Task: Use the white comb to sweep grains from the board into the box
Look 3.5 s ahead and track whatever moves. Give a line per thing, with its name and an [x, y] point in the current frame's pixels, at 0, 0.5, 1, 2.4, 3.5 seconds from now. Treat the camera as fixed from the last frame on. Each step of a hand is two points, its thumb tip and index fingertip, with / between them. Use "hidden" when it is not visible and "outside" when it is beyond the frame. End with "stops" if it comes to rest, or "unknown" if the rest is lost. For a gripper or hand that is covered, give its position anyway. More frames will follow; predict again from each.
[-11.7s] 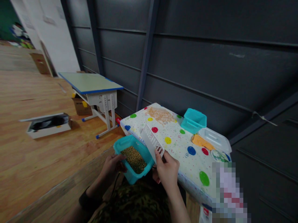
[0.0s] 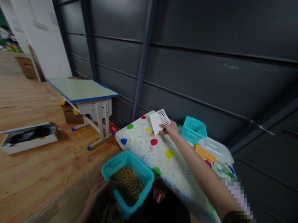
white slotted comb: [159, 121] [152, 128] [161, 127] [159, 136] [158, 135]
teal plastic box with grains: hidden hidden [128, 182] [133, 188] hidden
right hand: [160, 125]/[161, 121] [154, 132]/[157, 129] [165, 130]/[166, 127] [171, 144]/[162, 139] [167, 143]/[162, 137]

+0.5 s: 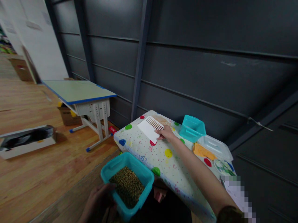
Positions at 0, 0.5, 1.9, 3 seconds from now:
white slotted comb: [150, 128] [160, 127] [158, 136] [157, 135]
teal plastic box with grains: hidden [128, 184] [133, 189] hidden
right hand: [153, 133]/[156, 129] [164, 130]/[165, 127] [170, 144]/[161, 138] [167, 142]/[161, 137]

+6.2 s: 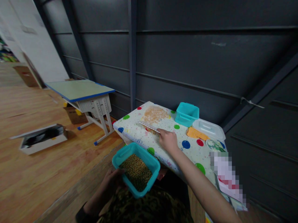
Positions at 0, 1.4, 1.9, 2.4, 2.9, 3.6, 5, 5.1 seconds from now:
white slotted comb: [150, 128] [172, 137] [162, 141] [158, 143] [149, 154] [154, 140] [153, 147] [157, 147]
right hand: [162, 136]/[156, 132] [181, 144]/[180, 145] [175, 151]/[169, 147] [172, 153]/[166, 148] [166, 169]/[157, 161] [164, 146]/[160, 145] [164, 153]/[159, 153] [167, 153]/[162, 152]

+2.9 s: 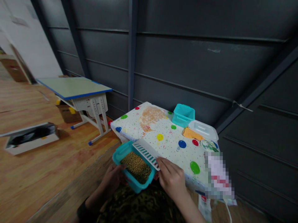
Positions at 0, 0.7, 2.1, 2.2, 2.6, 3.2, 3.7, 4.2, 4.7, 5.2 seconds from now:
white slotted comb: [147, 154] [152, 140] [151, 147] [155, 147] [161, 132] [153, 132] [152, 137] [149, 139] stops
right hand: [163, 168]/[154, 160] [162, 145]/[157, 145] [162, 153]/[156, 152] [164, 153]/[159, 152] [169, 139]/[166, 139] [164, 140]/[160, 139] [162, 145]/[157, 143] [160, 144]/[155, 143] stops

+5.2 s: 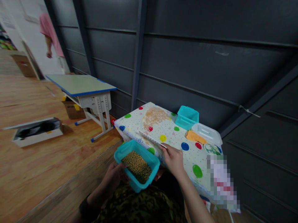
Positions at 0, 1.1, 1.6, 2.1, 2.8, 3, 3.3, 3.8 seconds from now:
white slotted comb: [153, 141] [165, 141] [161, 157] [158, 154] [154, 145] [149, 144] [154, 139] [154, 134]
right hand: [163, 146]/[157, 145] [176, 151]/[171, 149] [171, 165]/[165, 163] [167, 161]/[162, 160] [164, 153]/[159, 153] [161, 151]/[155, 150] [165, 149]/[160, 148] [162, 141]/[159, 142]

